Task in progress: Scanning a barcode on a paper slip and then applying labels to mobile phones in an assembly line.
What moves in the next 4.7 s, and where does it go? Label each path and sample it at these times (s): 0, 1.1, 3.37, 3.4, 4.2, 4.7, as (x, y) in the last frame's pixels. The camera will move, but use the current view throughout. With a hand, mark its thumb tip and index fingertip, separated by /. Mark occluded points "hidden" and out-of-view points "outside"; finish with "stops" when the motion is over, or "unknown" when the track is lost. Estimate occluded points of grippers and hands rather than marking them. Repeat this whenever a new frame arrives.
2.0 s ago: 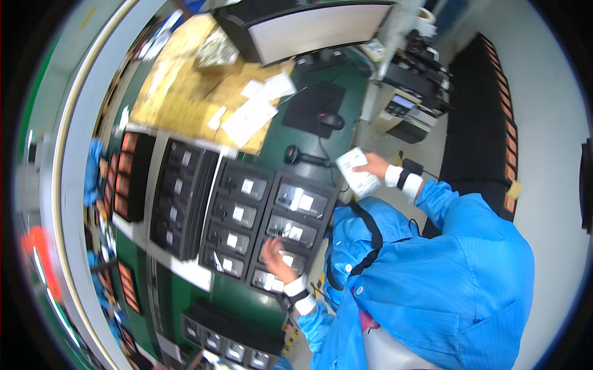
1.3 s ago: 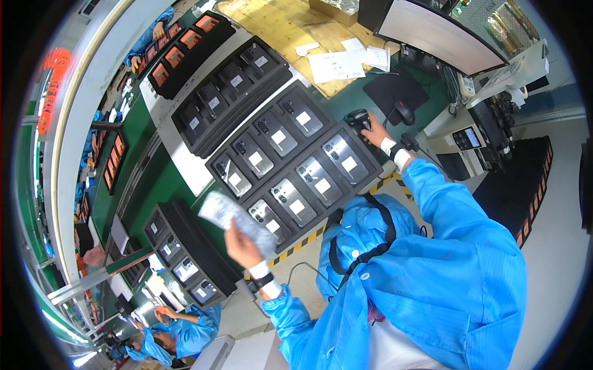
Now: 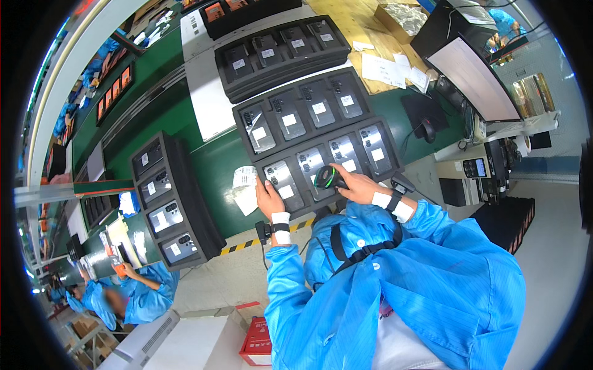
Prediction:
black handheld barcode scanner: (329, 179) (399, 109) (402, 102) stops
white barcode label strip: (246, 189) (281, 157) (346, 128) (347, 127) (348, 124) (337, 132)
small white barcode slip: hidden hidden (378, 108) (376, 106) (346, 82) hidden
dark gray smartphone: (345, 96) (345, 96) (334, 92) (334, 91) (341, 89) (346, 92)
left hand: (266, 181)/(257, 177) (293, 172)/(285, 164) (355, 114)/(353, 113) (355, 114)/(353, 114) (351, 114)/(348, 115) (337, 125)/(332, 126)
right hand: (341, 191)/(332, 162) (398, 118)/(408, 102) (385, 106)/(384, 104) (383, 105)/(383, 103) (353, 89)/(353, 79) (363, 124)/(365, 123)

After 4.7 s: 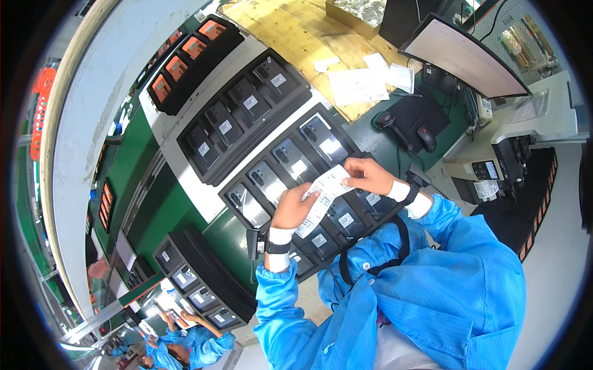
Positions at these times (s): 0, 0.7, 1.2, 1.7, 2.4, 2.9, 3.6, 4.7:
white barcode label strip: (321, 200) (320, 215) (323, 199) (315, 183) (301, 193) (305, 205) (315, 227) (291, 195)
small white barcode slip: hidden hidden (343, 191) (345, 162) (291, 150) hidden hidden hidden
left hand: (318, 193)/(315, 191) (322, 204)/(319, 195) (321, 192)/(317, 193) (315, 171)/(315, 169) (299, 184)/(301, 180) (304, 199)/(301, 199) (315, 225)/(312, 215) (290, 183)/(289, 183)
right hand: (345, 182)/(348, 178) (326, 192)/(329, 190) (328, 179)/(332, 177) (347, 156)/(343, 150) (307, 155)/(299, 140) (317, 196)/(314, 188) (315, 213)/(317, 210) (325, 165)/(321, 162)

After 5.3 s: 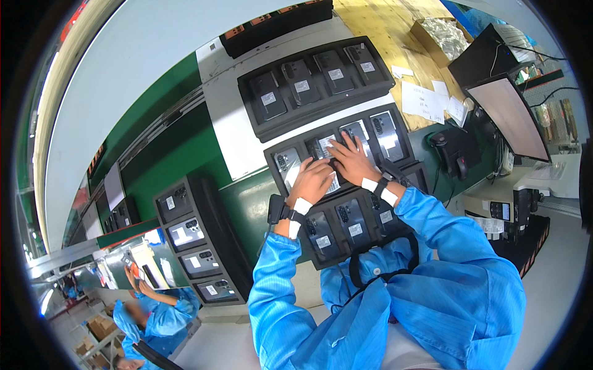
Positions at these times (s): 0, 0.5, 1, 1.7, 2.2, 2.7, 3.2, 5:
white barcode label strip: (332, 183) (349, 206) (357, 197) (352, 196) (344, 191) (295, 155) hidden hidden
black foam phone tray: (367, 214) (367, 214) (367, 214) (367, 214) (367, 214) (367, 214) (367, 214) (319, 152)
left hand: (332, 176)/(331, 172) (348, 199)/(345, 199) (351, 203)/(352, 202) (341, 199)/(339, 194) (308, 180)/(297, 172) (301, 185)/(290, 185) (299, 188)/(285, 179) (258, 184)/(247, 180)
right hand: (338, 163)/(330, 149) (355, 208)/(353, 200) (361, 202)/(355, 196) (363, 195)/(359, 190) (357, 192)/(353, 185) (297, 164)/(300, 149) (319, 173)/(313, 156) (421, 172)/(421, 166)

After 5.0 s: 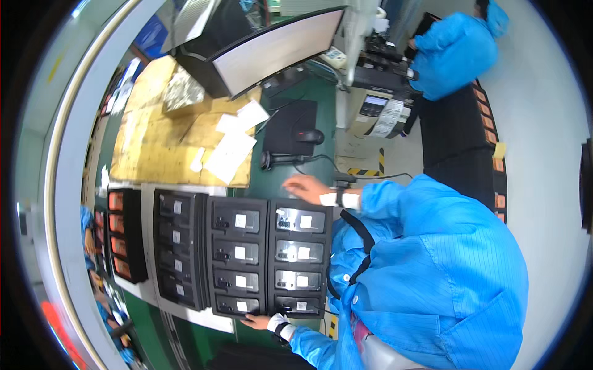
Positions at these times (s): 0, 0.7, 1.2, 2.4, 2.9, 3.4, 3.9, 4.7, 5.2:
black handheld barcode scanner: (272, 160) (272, 160) (272, 160) (279, 154) (314, 206) (309, 252) (305, 288) (284, 160) (268, 170)
white barcode label strip: (389, 117) (399, 119) (413, 135) (243, 288) (247, 288) (247, 289) (249, 287) (251, 288) (271, 276)
black foam phone tray: (239, 258) (230, 254) (236, 244) (237, 253) stops
left hand: (242, 312)/(237, 315) (235, 312)/(233, 316) (236, 308)/(233, 312) (253, 311)/(245, 315) (256, 309)/(247, 313) (257, 306)/(247, 311) (257, 307)/(248, 310) (260, 309)/(249, 314) (268, 290)/(253, 288)
right hand: (289, 191)/(285, 185) (394, 116)/(391, 115) (401, 135)/(404, 135) (286, 165)/(276, 145) (326, 210)/(308, 195) (323, 248)/(299, 243) (317, 281)/(292, 279) (292, 171)/(282, 150) (278, 224)/(261, 215)

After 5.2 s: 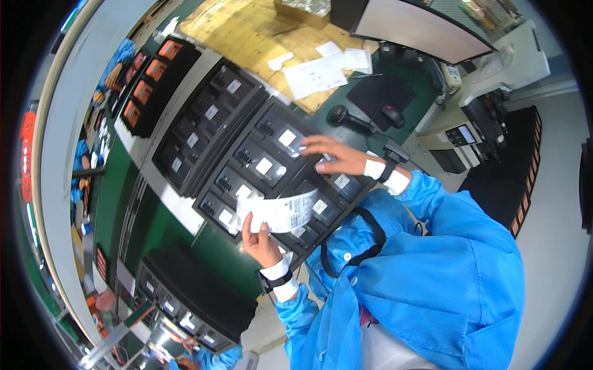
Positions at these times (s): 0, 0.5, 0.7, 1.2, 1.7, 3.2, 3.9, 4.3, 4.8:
white barcode label strip: (276, 213) (297, 205) (311, 208) (306, 210) (308, 200) (294, 164) (297, 200) (299, 198) (288, 189)
small white barcode slip: hidden hidden hidden hidden (326, 190) (277, 113) hidden hidden hidden
dark gray smartphone: (282, 134) (282, 134) (282, 134) (282, 134) (282, 134) (273, 124) (281, 130) stops
left hand: (263, 223)/(249, 213) (286, 208)/(266, 187) (299, 206)/(291, 188) (304, 198)/(300, 195) (302, 190)/(298, 191) (291, 158)/(287, 157) (293, 192)/(291, 187) (294, 189)/(291, 183) (283, 179)/(281, 180)
right hand: (320, 169)/(309, 151) (318, 201)/(310, 195) (321, 202)/(312, 198) (307, 189)/(309, 187) (307, 179)/(309, 179) (289, 129)/(282, 118) (297, 178)/(298, 173) (296, 177)/(299, 174) (313, 158)/(313, 153)

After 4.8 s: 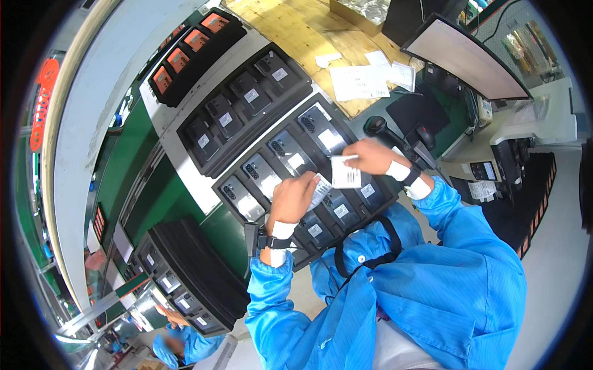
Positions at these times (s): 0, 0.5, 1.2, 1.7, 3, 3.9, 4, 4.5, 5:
white barcode label strip: (320, 190) (308, 175) (304, 181) (309, 196) (297, 209) (277, 202) (278, 201) (291, 219) (293, 206)
small white barcode slip: (346, 172) (330, 140) (290, 138) hidden hidden hidden hidden hidden hidden
small white barcode slip: hidden hidden hidden hidden (334, 172) (265, 159) (265, 159) hidden hidden
left hand: (317, 179)/(314, 180) (310, 164)/(309, 161) (301, 174)/(299, 172) (300, 200)/(295, 201) (293, 199)/(292, 198) (275, 198)/(275, 194) (275, 198)/(275, 194) (289, 213)/(287, 209) (291, 216)/(292, 209)
right hand: (348, 164)/(347, 159) (338, 139)/(338, 135) (301, 147)/(292, 133) (325, 191)/(329, 184) (334, 168)/(338, 162) (279, 170)/(273, 156) (280, 173)/(272, 160) (300, 218)/(298, 209) (298, 212)/(294, 203)

